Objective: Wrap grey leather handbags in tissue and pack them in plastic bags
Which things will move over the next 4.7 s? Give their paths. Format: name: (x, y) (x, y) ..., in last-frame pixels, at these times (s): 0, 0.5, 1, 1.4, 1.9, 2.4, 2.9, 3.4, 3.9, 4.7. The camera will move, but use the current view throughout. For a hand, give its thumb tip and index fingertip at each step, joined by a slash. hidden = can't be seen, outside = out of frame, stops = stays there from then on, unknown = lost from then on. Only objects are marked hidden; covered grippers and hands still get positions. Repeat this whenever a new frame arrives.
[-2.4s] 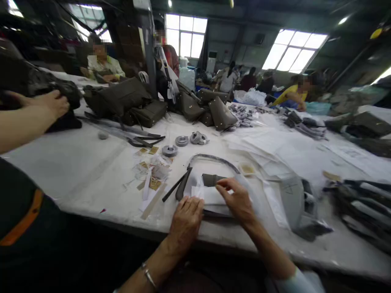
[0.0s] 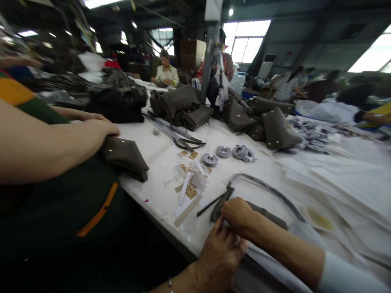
coiled grey strap in plastic: (210, 160) (210, 160) (210, 160) (210, 160) (210, 160) (210, 160) (210, 160) (210, 160) (217, 157) (264, 205)

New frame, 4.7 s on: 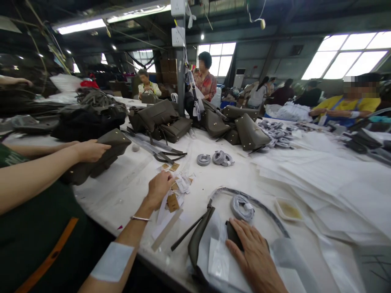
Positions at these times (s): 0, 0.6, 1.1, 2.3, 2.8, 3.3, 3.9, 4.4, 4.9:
brown hang tag with clear packet: hidden (171, 188) (167, 181) (189, 205) (199, 191) (192, 199) (202, 218) (232, 240) (274, 270)
left hand: (173, 178)/(172, 182) (172, 175)/(171, 180) (161, 160)/(161, 162) (184, 194)/(181, 197) (156, 178)/(156, 182) (185, 203)/(187, 196) (198, 224)/(194, 221) (246, 247)/(255, 271) (237, 211)/(243, 209)
right hand: (229, 241)/(229, 221) (230, 240)/(230, 220) (231, 234)/(233, 216) (189, 191)/(190, 187) (202, 191)/(200, 192) (191, 192)/(193, 199) (230, 198)/(223, 204) (251, 224)/(235, 218) (266, 222)/(257, 221)

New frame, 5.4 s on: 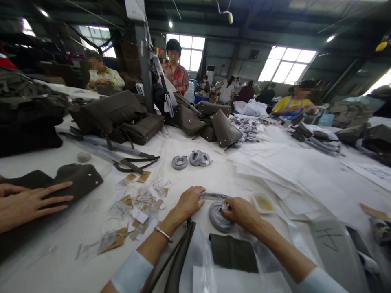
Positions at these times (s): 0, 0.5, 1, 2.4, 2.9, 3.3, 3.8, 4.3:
coiled grey strap in plastic: (221, 215) (213, 204) (207, 203) (207, 203) hidden hidden hidden (215, 205)
brown hang tag with clear packet: (236, 264) (218, 242) (206, 228) (206, 212) (189, 211) (188, 209) (178, 188) (169, 236)
left hand: (202, 201)/(207, 192) (199, 195)/(202, 187) (193, 207)/(200, 207) (185, 193)/(183, 196) (188, 196)/(189, 199) (186, 198)/(189, 193) (173, 187)/(170, 190) (188, 192)/(190, 193)
right hand: (225, 210)/(226, 210) (219, 194)/(219, 188) (200, 217)/(196, 222) (200, 204)/(203, 208) (181, 203)/(187, 198) (186, 199)/(190, 201) (196, 209)/(190, 200) (219, 199)/(217, 195)

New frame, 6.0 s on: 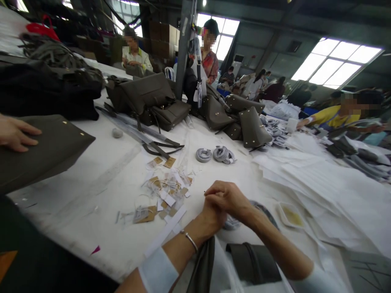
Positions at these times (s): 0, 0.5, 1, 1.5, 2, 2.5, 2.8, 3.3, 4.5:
coiled grey strap in plastic: (231, 218) (231, 216) (229, 213) (227, 211) (228, 214) (227, 213) (225, 216) (230, 218) (236, 223)
white and tan paper strip: hidden hidden (228, 192) (245, 219) (237, 216) (240, 218) (237, 215) (241, 203) (242, 220)
left hand: (233, 206)/(233, 200) (225, 206)/(227, 203) unknown
right hand: (209, 197)/(206, 197) (163, 222)/(161, 225) (221, 187)/(220, 187) (239, 216)/(237, 217) (232, 206)/(228, 206) (237, 207)/(229, 197) (237, 213)/(226, 204) (235, 206)/(238, 207) (238, 215)/(238, 215)

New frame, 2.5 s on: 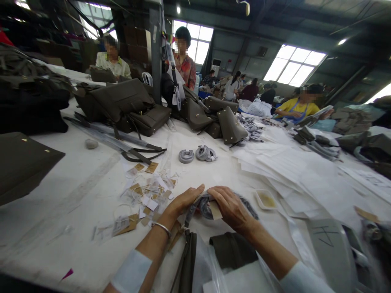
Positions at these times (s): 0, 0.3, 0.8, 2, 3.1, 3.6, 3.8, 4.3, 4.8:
coiled grey strap in plastic: (208, 208) (206, 211) (211, 212) (216, 216) (210, 216) (211, 208) stops
white and tan paper strip: (214, 209) (213, 207) (216, 196) (218, 211) (214, 206) (213, 199) stops
piece of clear tape: hidden hidden hidden hidden hidden hidden hidden (375, 286) outside
left hand: (207, 187)/(205, 199) (211, 192)/(207, 196) (214, 194)/(211, 201) (216, 215)/(215, 207) (215, 207)/(215, 201) (217, 202)/(210, 197) stops
right hand: (216, 200)/(207, 192) (216, 206)/(205, 199) (214, 200)/(217, 201) (216, 208)/(218, 208) (221, 224)/(214, 204) (367, 255)/(354, 243) outside outside outside

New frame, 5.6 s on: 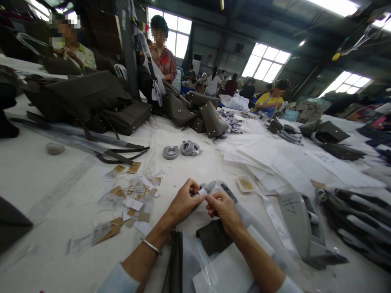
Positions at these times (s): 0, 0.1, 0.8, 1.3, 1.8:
grey leather handbag wrapped in tissue: (221, 252) (221, 252) (221, 252) (221, 252) (229, 241)
coiled grey strap in plastic: (208, 192) (209, 193) (198, 200) (193, 198) (203, 201)
white and tan paper strip: (202, 193) (203, 194) (194, 190) (188, 188) (199, 190)
left hand: (202, 197)/(198, 191) (202, 197)/(198, 190) (198, 187)/(195, 187) (193, 191)/(188, 180) (201, 193)/(202, 182)
right hand: (206, 194)/(211, 200) (206, 193)/(212, 199) (202, 191)/(193, 181) outside (265, 270)/(241, 260)

